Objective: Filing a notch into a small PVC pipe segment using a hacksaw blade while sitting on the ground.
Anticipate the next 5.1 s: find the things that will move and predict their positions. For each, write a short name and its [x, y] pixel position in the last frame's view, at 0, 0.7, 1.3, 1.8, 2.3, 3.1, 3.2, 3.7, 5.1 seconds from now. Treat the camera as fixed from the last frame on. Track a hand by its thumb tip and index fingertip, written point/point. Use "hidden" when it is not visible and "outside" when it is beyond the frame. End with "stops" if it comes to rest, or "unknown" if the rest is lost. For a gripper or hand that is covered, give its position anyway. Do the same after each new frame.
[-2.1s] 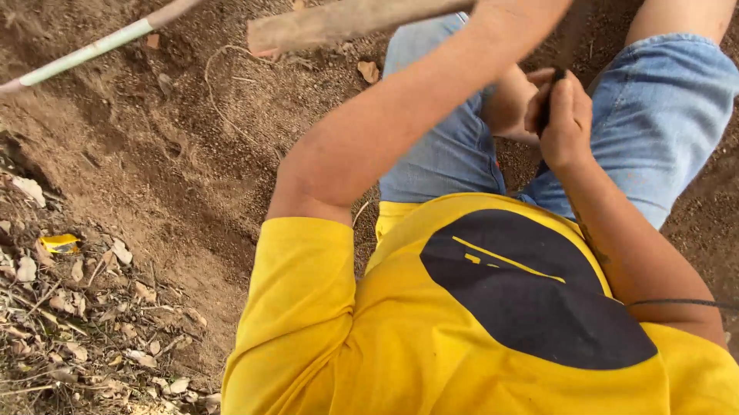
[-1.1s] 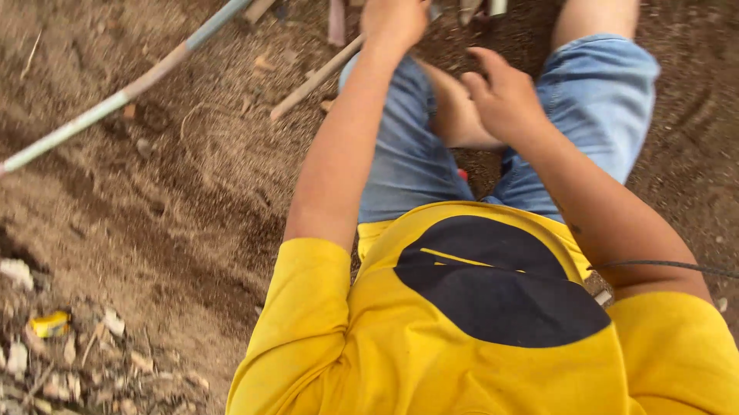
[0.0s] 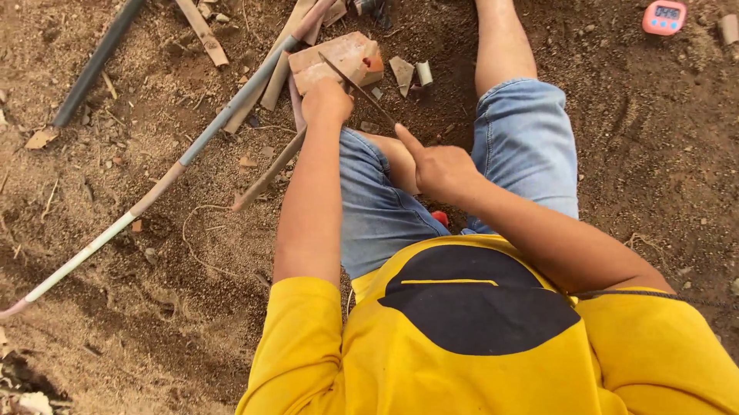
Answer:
brownish PVC pipe segment: [299, 138] [311, 128] [300, 141] [305, 131] [289, 131] [292, 137] [288, 138] [302, 130] [294, 142]
black-handled hacksaw blade: [369, 99] [353, 69] [380, 103] [353, 83] [355, 92] [344, 79] [338, 75] [351, 82] [344, 83]
left hand: [349, 100]/[337, 97] [359, 101]/[355, 104] [348, 90]/[336, 90] [345, 92]/[337, 93] [336, 98]/[327, 97] [346, 95]/[329, 93] [345, 91]/[328, 91] [344, 95]/[336, 95] [345, 95]/[333, 97]
right hand: [424, 159]/[400, 125] [386, 133]/[378, 91] [439, 182]/[416, 136] [407, 149]/[386, 114] [411, 149]/[386, 113] [398, 136]/[374, 102] [396, 135]/[372, 100] [404, 135]/[381, 99] [400, 139]/[380, 105]

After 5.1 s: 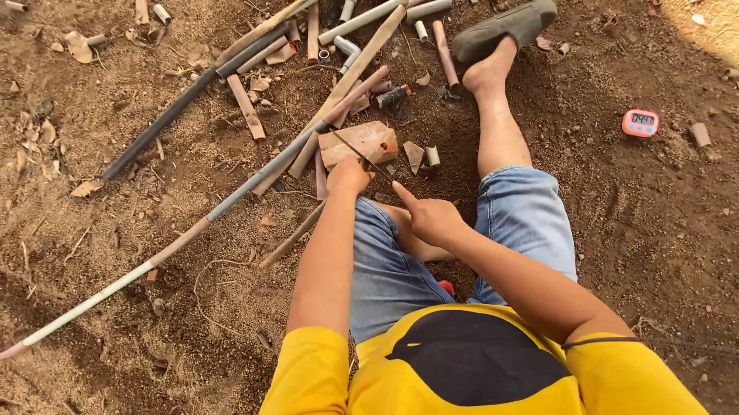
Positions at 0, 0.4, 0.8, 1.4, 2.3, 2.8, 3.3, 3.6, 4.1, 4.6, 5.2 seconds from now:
brownish PVC pipe segment: [319, 210] [322, 199] [324, 199] [323, 202] [329, 193] [323, 199] [328, 190] [319, 193] [322, 200] [328, 193] [332, 199]
black-handled hacksaw blade: [371, 164] [381, 171] [375, 162] [370, 158] [376, 158] [389, 170] [375, 152] [387, 168] [373, 154] [379, 159] [393, 174]
right hand: [415, 213]/[400, 184] [418, 226]/[407, 193] [417, 214]/[400, 182] [413, 207]/[398, 175] [422, 209]/[405, 180] [440, 225]/[423, 194] [414, 208]/[400, 172] [432, 229]/[420, 195] [414, 214]/[402, 177] [425, 211]/[408, 180] [443, 230]/[425, 199]

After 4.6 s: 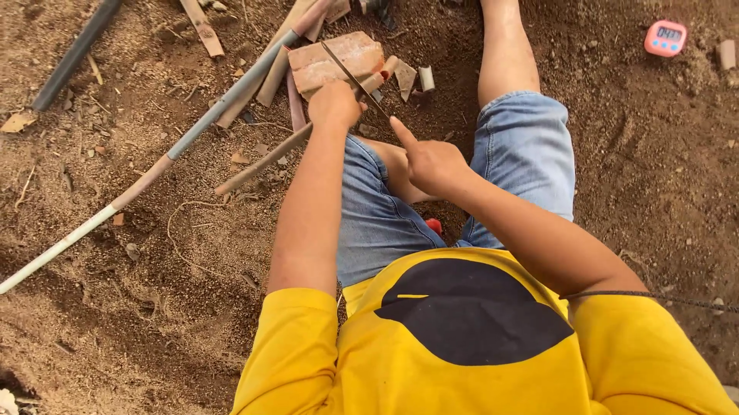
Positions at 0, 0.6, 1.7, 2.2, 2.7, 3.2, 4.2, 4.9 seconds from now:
black-handled hacksaw blade: [365, 92] [382, 111] [358, 87] [372, 100] [363, 96] [375, 110] [362, 95] [373, 103]
right hand: [416, 155]/[399, 118] [436, 177]/[417, 142] [408, 143]/[389, 107] [418, 165]/[403, 129] [410, 150]/[394, 118] [424, 175]/[411, 139] [414, 154]/[397, 121] [416, 156]/[404, 135]

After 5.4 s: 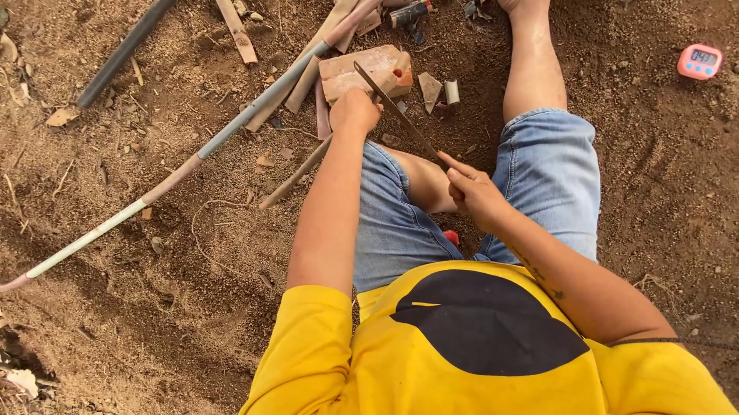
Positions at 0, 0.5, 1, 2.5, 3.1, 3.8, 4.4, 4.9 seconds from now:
brownish PVC pipe segment: [326, 146] [331, 137] [334, 136] [327, 139] [329, 130] stops
black-handled hacksaw blade: [404, 120] [384, 95] [381, 88] [390, 105] [389, 101] [374, 81] [410, 122] [362, 74]
right hand: [449, 170]/[440, 152] [411, 128]/[408, 119] [407, 127]/[404, 135] [424, 146]/[422, 161] [417, 139]/[413, 152] [399, 118]/[397, 124] [453, 175]/[454, 165] [422, 125]/[397, 93]

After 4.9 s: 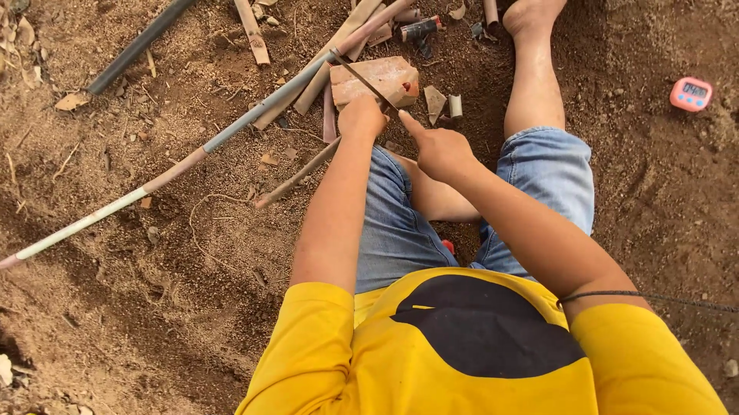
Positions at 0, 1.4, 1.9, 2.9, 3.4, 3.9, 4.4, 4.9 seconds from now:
black-handled hacksaw blade: [375, 91] [394, 106] [386, 95] [381, 94] [377, 92] [400, 121] [373, 81] [402, 119]
right hand: [429, 144]/[407, 112] [440, 166]/[418, 130] [434, 156]/[413, 119] [426, 152]/[406, 115] [420, 151]/[404, 116] [446, 186]/[431, 151] [416, 137]/[398, 101] [447, 187]/[433, 153]

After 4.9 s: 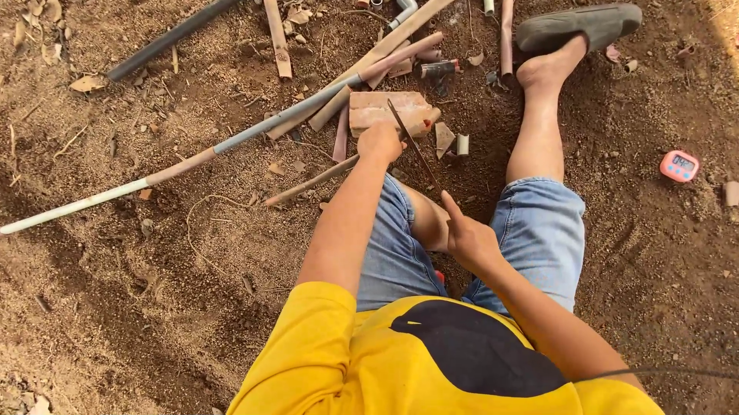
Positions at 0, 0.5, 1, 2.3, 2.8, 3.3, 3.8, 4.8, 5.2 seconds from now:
black-handled hacksaw blade: [420, 154] [399, 127] [412, 145] [413, 125] [422, 150] [409, 131] [417, 143] [413, 136] [402, 121]
right hand: [454, 223]/[445, 190] [429, 178]/[417, 144] [445, 215]/[435, 180] [438, 168]/[435, 154] [451, 202]/[448, 187] [433, 170]/[430, 157] [446, 187]/[442, 174] [436, 172]/[432, 160] [428, 159]/[424, 149]

